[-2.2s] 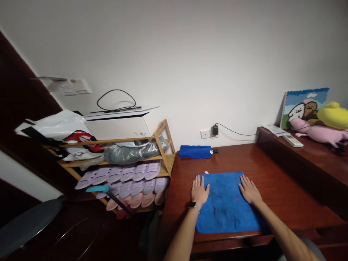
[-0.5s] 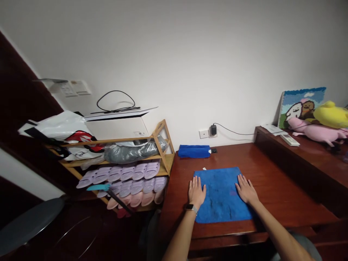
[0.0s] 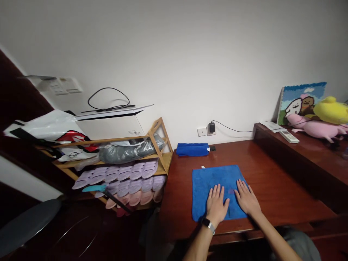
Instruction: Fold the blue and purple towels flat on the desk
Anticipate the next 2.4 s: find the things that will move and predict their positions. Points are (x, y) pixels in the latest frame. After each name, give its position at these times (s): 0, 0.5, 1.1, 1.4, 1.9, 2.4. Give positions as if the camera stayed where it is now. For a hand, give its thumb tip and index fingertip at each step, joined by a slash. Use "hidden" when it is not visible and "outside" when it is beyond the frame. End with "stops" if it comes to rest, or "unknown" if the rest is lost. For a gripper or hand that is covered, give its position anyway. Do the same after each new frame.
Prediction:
left hand: (229, 198)/(223, 186) (206, 209)/(200, 195) (229, 205)/(225, 190) (239, 206)/(233, 191) (204, 212)/(198, 197) (207, 209)/(204, 195)
right hand: (235, 191)/(237, 181) (242, 198)/(244, 187) (244, 201)/(245, 189) (244, 201)/(245, 190) (244, 202)/(245, 190) (242, 204)/(243, 191)

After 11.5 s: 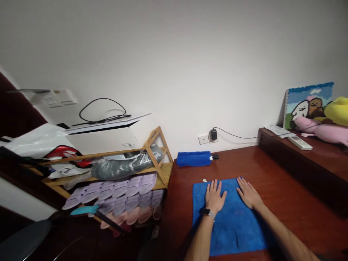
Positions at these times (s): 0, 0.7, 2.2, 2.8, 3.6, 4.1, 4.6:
small stained light-blue square towel: (225, 214) (225, 214) (225, 214) (225, 214) (244, 200) (249, 168) (249, 160)
left hand: (226, 190)/(220, 181) (213, 196)/(211, 185) (236, 214)/(228, 198) (181, 202)/(178, 192) stops
right hand: (237, 188)/(237, 179) (236, 196)/(237, 186) (243, 205)/(243, 192) (242, 206)/(242, 193) (232, 209)/(233, 195) (242, 175)/(242, 167) (233, 163)/(233, 159)

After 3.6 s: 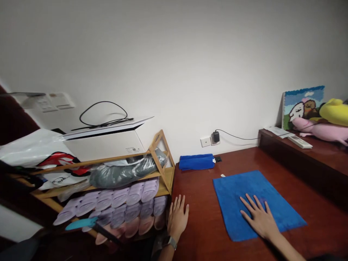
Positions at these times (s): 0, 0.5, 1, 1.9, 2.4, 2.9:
small stained light-blue square towel: (253, 202) (254, 169) (253, 162) stops
long royal-blue towel: (196, 160) (196, 160) (196, 160) (196, 164) (204, 179) (193, 178)
right hand: (241, 212)/(240, 198) (247, 177)/(245, 169) (237, 166)/(236, 161) (208, 164)/(211, 167) (219, 174)/(221, 175) (204, 165)/(206, 166)

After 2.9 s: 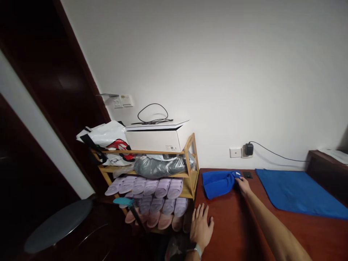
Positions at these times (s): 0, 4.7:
long royal-blue towel: (219, 186) outside
left hand: (210, 218)/(208, 206) (294, 260)/outside
right hand: (234, 176)/(236, 177) outside

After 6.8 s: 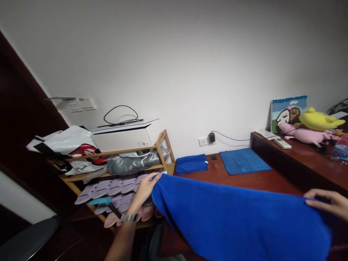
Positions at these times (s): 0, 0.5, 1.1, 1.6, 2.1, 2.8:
long royal-blue towel: (239, 217) (230, 169) (232, 199) (234, 206) stops
left hand: (163, 172)/(162, 174) (163, 174)/(165, 173) (177, 229)/(184, 224) (174, 227)/(181, 222) (191, 194)/(189, 186) (190, 192)/(187, 184)

